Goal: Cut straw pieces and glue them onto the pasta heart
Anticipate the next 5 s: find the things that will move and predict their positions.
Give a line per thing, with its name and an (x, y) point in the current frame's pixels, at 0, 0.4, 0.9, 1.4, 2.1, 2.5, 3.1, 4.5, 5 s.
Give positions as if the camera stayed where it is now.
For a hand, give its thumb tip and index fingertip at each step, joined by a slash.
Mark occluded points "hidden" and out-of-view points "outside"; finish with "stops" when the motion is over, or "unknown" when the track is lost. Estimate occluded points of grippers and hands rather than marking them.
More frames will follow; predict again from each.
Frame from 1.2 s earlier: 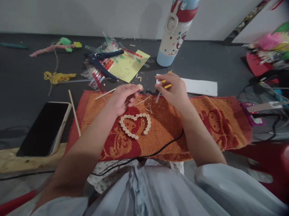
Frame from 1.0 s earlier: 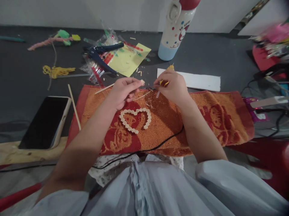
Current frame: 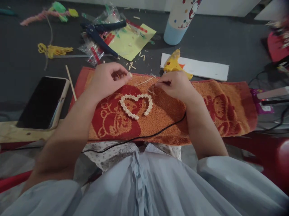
small flower-shaped cluster of beige pieces: (130, 75) (127, 77) (127, 75) (125, 81) (122, 86) stops
left hand: (130, 77)/(128, 78) (128, 80)/(126, 79) (126, 77)/(125, 77) (125, 81)/(126, 84) (124, 86)/(124, 88) stops
right hand: (157, 84)/(158, 88) (161, 81)/(161, 86) (156, 90)/(154, 91) (152, 97)/(151, 98) (151, 99)/(150, 99) stops

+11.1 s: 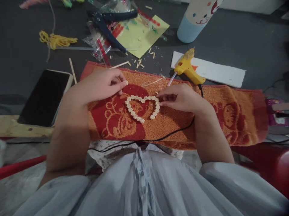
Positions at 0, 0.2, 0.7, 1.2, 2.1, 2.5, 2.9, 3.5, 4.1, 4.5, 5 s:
small flower-shaped cluster of beige pieces: (126, 83) (123, 77) (123, 79) (123, 79) (123, 79) (123, 80) (124, 80) (124, 80) (124, 80) (125, 80) (127, 83)
left hand: (127, 84)/(125, 84) (124, 79)/(122, 79) (125, 82)/(124, 80) (125, 83)/(124, 81) unknown

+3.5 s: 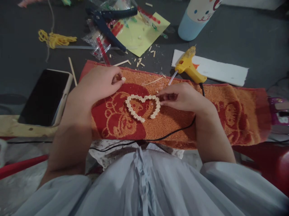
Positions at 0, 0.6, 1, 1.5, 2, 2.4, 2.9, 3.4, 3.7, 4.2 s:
left hand: (124, 82)/(122, 80) (125, 82)/(124, 80) (126, 83)/(126, 81) (128, 85)/(128, 83) stops

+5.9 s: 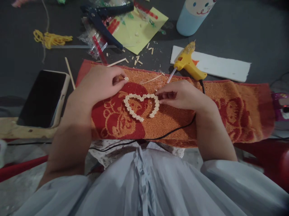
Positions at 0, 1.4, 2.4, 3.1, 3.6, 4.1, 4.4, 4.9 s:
small flower-shaped cluster of beige pieces: (126, 79) (131, 82) (131, 82) (131, 82) (131, 82) (131, 82) (130, 82) (137, 92)
left hand: (127, 82)/(127, 81) (160, 110)/(158, 107) (158, 106)/(157, 108) (161, 111)/(157, 108) (150, 119)/(152, 115) (129, 95)/(132, 92) (131, 84)/(130, 83) (137, 96)/(137, 95)

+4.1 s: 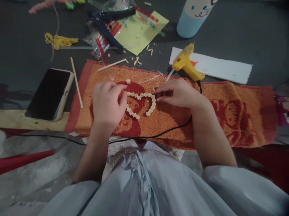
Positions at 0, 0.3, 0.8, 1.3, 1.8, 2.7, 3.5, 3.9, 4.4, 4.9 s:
small flower-shaped cluster of beige pieces: (128, 82) (128, 81) (132, 91) hidden hidden hidden hidden hidden hidden hidden
left hand: (126, 93)/(129, 90) (129, 83)/(128, 83) (133, 94)/(133, 94) (142, 118)/(142, 118) (142, 118)/(142, 118) (144, 117)/(142, 117) stops
right hand: (156, 99)/(152, 97) (158, 98)/(153, 98) (158, 97)/(153, 96) (156, 98)/(154, 97) (156, 99)/(154, 98) (152, 113)/(147, 114) (150, 115)/(146, 116) (164, 103)/(160, 100) (167, 100)/(158, 99) (165, 103)/(156, 103)

